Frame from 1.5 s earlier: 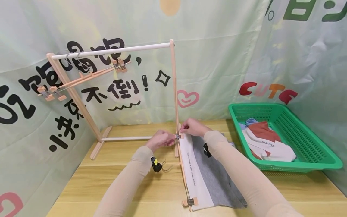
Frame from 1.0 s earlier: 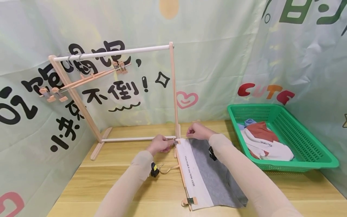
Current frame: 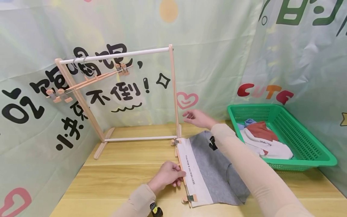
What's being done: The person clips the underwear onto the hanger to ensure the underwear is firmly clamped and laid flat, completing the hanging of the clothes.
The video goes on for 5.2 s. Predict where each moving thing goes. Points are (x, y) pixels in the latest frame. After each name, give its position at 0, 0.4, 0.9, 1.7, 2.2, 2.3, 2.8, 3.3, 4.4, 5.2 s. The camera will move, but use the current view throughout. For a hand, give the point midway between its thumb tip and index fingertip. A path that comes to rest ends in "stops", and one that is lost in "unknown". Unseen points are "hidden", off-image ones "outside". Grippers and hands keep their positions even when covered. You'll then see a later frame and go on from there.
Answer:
grey underwear with white waistband: (209, 170) (210, 170) (201, 160) (173, 145) (153, 145) (151, 144) (139, 138) (125, 128) (136, 101) (147, 104)
wooden clip hanger: (181, 169) (180, 167) (172, 153) (153, 129) (139, 126) (136, 125) (124, 117) (117, 104) (131, 72) (147, 75)
left hand: (188, 177) (187, 175) (176, 164) (150, 142) (134, 134) (132, 133) (119, 124) (111, 108) (126, 75) (143, 78)
right hand: (186, 119) (177, 100) (176, 87) (176, 89) (174, 87) (174, 86) stops

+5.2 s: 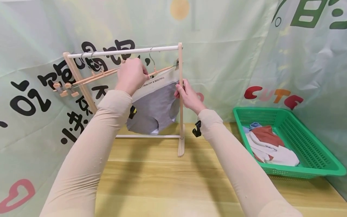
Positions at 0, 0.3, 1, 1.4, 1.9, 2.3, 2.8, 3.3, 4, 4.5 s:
rust-red underwear with white waistband: (271, 146) (271, 146) (271, 146) (271, 146) (271, 146) (271, 146) (271, 146) (271, 146) (275, 150) (277, 153)
left hand: (150, 76) (153, 77) (155, 75) (168, 89) (182, 121) (186, 143) (193, 163) (194, 171) stops
right hand: (179, 85) (179, 85) (181, 87) (194, 99) (221, 112) (241, 119) (262, 138) (272, 147) (285, 153) (281, 136)

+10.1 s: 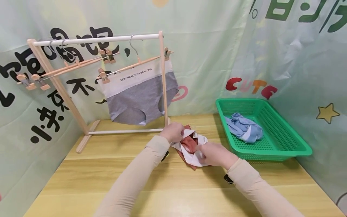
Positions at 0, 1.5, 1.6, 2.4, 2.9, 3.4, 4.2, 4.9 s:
rust-red underwear with white waistband: (190, 146) (195, 151) (195, 151) (208, 134) (203, 151) (198, 154) (200, 158) (199, 159)
left hand: (184, 138) (182, 130) (183, 133) (188, 98) (179, 120) (193, 146) (192, 150) (182, 173)
right hand: (202, 158) (219, 178) (220, 178) (238, 128) (191, 185) (210, 174) (207, 169) (197, 138)

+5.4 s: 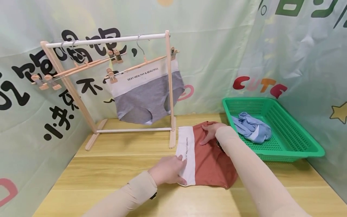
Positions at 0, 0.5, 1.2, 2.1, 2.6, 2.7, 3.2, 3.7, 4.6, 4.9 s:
left hand: (190, 174) (192, 173) (187, 180) (188, 176) (195, 170) (194, 170) (193, 171) (194, 171) (194, 168) (193, 152)
right hand: (205, 133) (204, 133) (188, 128) (192, 124) (211, 134) (213, 135) (211, 134) (197, 132) (205, 146) (212, 160)

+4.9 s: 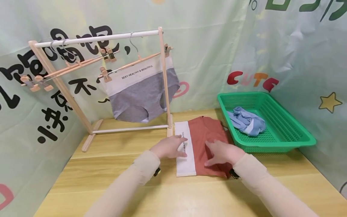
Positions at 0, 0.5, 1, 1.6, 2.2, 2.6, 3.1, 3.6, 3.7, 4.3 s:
left hand: (191, 148) (190, 138) (188, 140) (190, 135) (192, 134) (192, 130) (177, 120) (134, 96) (124, 92) (66, 71)
right hand: (209, 155) (213, 164) (213, 163) (216, 161) (218, 161) (213, 162) (209, 163) (204, 162) (202, 161) (193, 159)

